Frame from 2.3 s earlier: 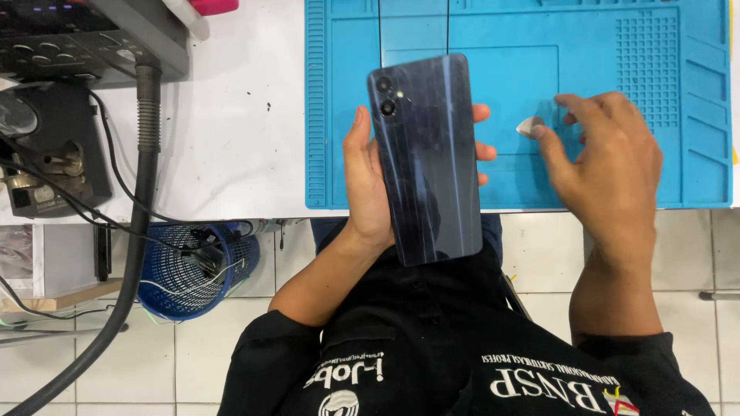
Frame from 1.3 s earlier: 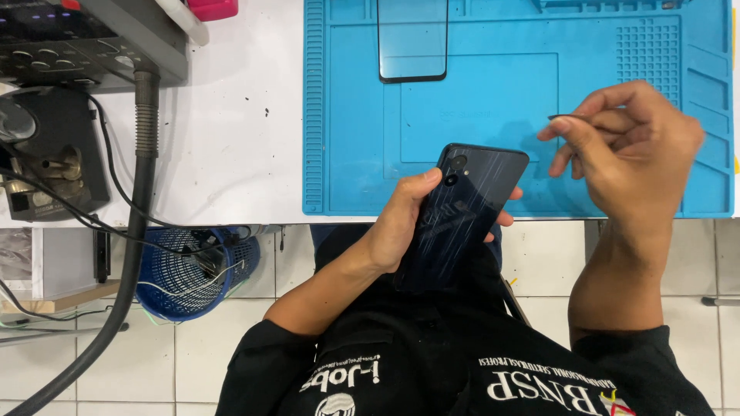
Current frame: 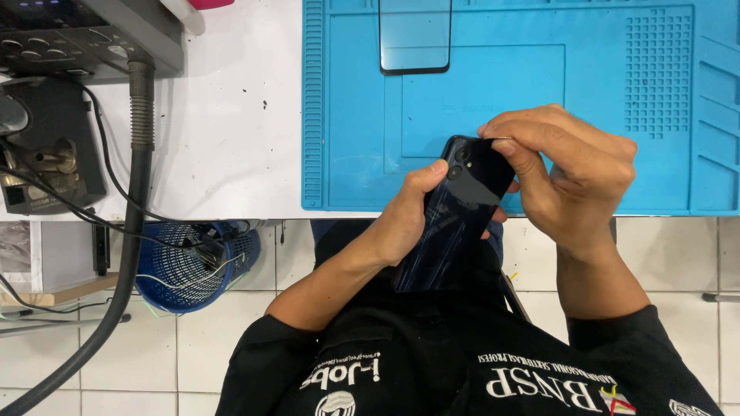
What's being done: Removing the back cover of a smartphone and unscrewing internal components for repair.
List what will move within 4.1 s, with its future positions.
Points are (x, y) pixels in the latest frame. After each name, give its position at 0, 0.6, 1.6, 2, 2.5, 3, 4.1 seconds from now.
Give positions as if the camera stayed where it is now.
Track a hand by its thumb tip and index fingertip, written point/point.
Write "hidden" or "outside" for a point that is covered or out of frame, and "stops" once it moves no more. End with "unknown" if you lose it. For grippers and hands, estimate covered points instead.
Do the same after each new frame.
dark blue smartphone body: (453, 213) (444, 212) (451, 191) (448, 192) (446, 190) (413, 172) (412, 154)
glossy dark blue phone back cover: (453, 213) (444, 212) (454, 195) (451, 196) (449, 194) (415, 177) (412, 159)
thin metal pry pick: (497, 139) (479, 134) (533, 115) (534, 119) (532, 119) (523, 119) (513, 136)
left hand: (445, 159)/(505, 174) (433, 148)/(486, 184) (499, 189)/(521, 189) (494, 193)/(509, 200) (486, 195)/(496, 202) (461, 177)/(434, 173) (449, 175)/(436, 123)
right hand: (499, 129)/(493, 137) (481, 127)/(474, 131) (527, 112)/(533, 129) (533, 114)/(531, 130) (536, 115)/(530, 128) (515, 113)/(509, 121) (511, 133)/(523, 132)

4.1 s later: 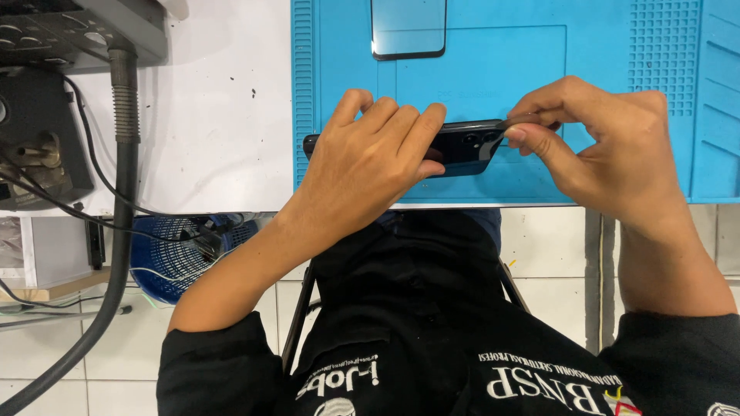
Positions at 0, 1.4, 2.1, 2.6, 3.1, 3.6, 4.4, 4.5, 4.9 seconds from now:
thin metal pry pick: (510, 128) (490, 131) (492, 122) (489, 133) (494, 126) (502, 125) (515, 124) (517, 119) (518, 126)
left hand: (445, 169)/(429, 115) (454, 159)/(433, 118) (454, 167)/(431, 124) (449, 138)/(454, 130) (444, 129)/(457, 131) (463, 122)/(475, 128) (473, 122)/(486, 127) stops
right hand: (508, 125)/(520, 123) (526, 118)/(525, 120) (506, 120)/(505, 119) (544, 105)/(509, 130) (506, 122)/(503, 123) (507, 122)/(510, 127) (521, 121)/(516, 130) (525, 112)/(521, 121) (533, 121)/(527, 129)

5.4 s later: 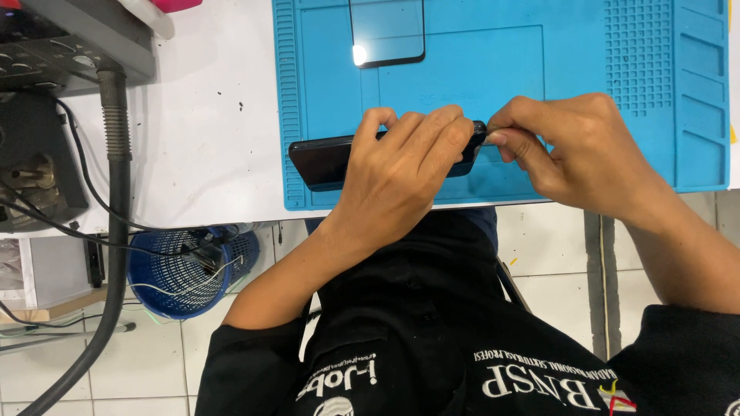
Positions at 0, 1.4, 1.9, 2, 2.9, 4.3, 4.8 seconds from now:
thin metal pry pick: (490, 136) (489, 155) (493, 149) (491, 147) hidden hidden hidden
left hand: (449, 124)/(459, 129) (445, 133)/(451, 164) (452, 126)/(487, 128) (461, 132)/(482, 143) (459, 125)/(473, 151) (463, 131)/(472, 160) (460, 132)/(474, 160)
right hand: (495, 133)/(496, 140) (502, 151)/(499, 158) (508, 134)/(494, 151) (501, 143)/(497, 156) (498, 146)/(490, 156) (495, 158)/(501, 164) (491, 161)/(502, 178)

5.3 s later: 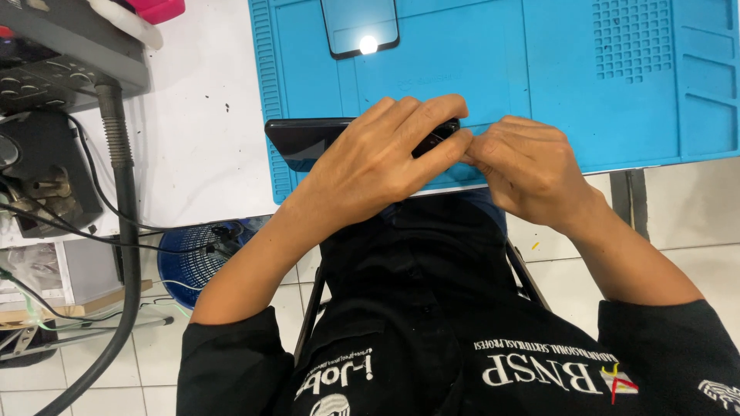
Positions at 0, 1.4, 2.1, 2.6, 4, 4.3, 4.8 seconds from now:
dark blue smartphone body: (364, 141) (365, 144) (361, 145) (356, 137) (394, 89) (394, 86) (404, 100)
glossy dark blue phone back cover: (364, 146) (365, 148) (361, 149) (357, 144) (382, 120) (389, 125) (394, 137)
thin metal pry pick: hidden hidden hidden (459, 150) (453, 127) (478, 94) (455, 120)
left hand: (438, 118)/(451, 137) (431, 125)/(435, 160) (430, 125)/(435, 153) (425, 123)/(429, 134) (423, 89)/(408, 100) (412, 65)/(371, 98) (384, 83)/(373, 106)
right hand: (478, 140)/(471, 157) (480, 147)/(480, 162) (473, 158)/(464, 170) (474, 144)/(473, 152) (477, 124)/(470, 128) (503, 87)/(498, 90) (479, 113)/(461, 113)

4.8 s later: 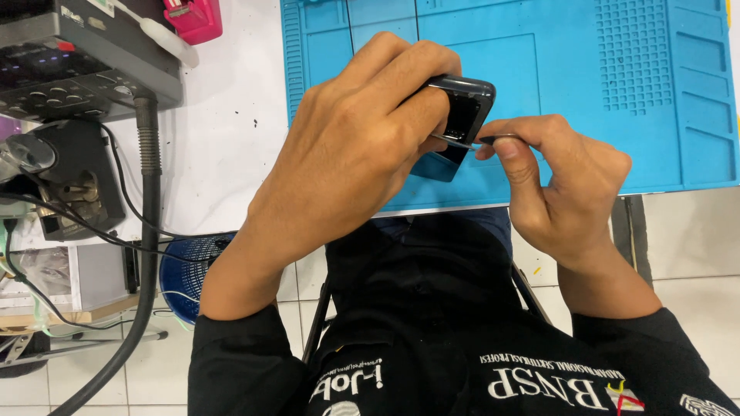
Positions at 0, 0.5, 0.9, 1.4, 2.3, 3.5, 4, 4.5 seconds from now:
dark blue smartphone body: (445, 120) (446, 127) (441, 129) (446, 135) (450, 126) (448, 113) (483, 103) (470, 100)
glossy dark blue phone back cover: (434, 153) (431, 155) (427, 163) (430, 170) (425, 159) (401, 133) (465, 92) (456, 84)
thin metal pry pick: (495, 139) (475, 152) (473, 159) (467, 167) (456, 177) (502, 144) hidden hidden
left hand: (426, 105)/(419, 124) (419, 106)/(424, 128) (398, 119)/(402, 141) (412, 127)/(404, 151) (414, 138)/(398, 148) (428, 162)/(385, 38) (425, 178)/(408, 118) (410, 173)/(420, 125)
right hand: (508, 135)/(490, 134) (489, 152)/(489, 161) (487, 157)/(486, 166) (473, 165)/(481, 174) (464, 176)/(468, 179) (407, 199)/(392, 136) (424, 160)/(425, 82) (408, 147)/(430, 82)

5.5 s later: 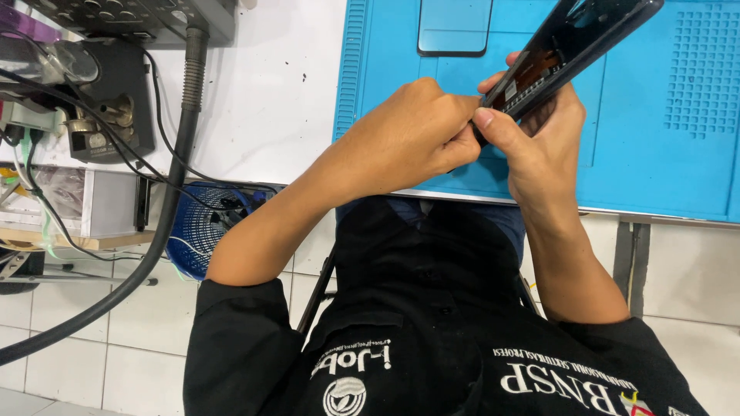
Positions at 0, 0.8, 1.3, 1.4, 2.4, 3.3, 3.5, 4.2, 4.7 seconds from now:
dark blue smartphone body: (550, 74) (582, 92) (576, 104) (577, 103) (590, 106) (579, 105) (579, 103) (550, 106) (546, 108)
glossy dark blue phone back cover: (534, 55) (555, 70) (554, 84) (554, 84) (574, 75) (542, 74) (528, 73) (513, 82) (488, 83)
left hand: (456, 133)/(434, 147) (485, 157)/(492, 121) (470, 164)/(482, 139) (469, 162)/(477, 144) (488, 150)/(492, 119) (466, 134)/(468, 135) (458, 123)/(461, 137) (492, 101)/(516, 77) (484, 98)/(455, 115)
right hand: (480, 112)/(510, 62) (524, 114)/(538, 63) (513, 125)/(533, 78) (513, 124)/(533, 78) (537, 126)/(541, 77) (557, 117)/(548, 66) (563, 121)/(554, 67) (501, 150)/(506, 111) (515, 149)/(506, 110)

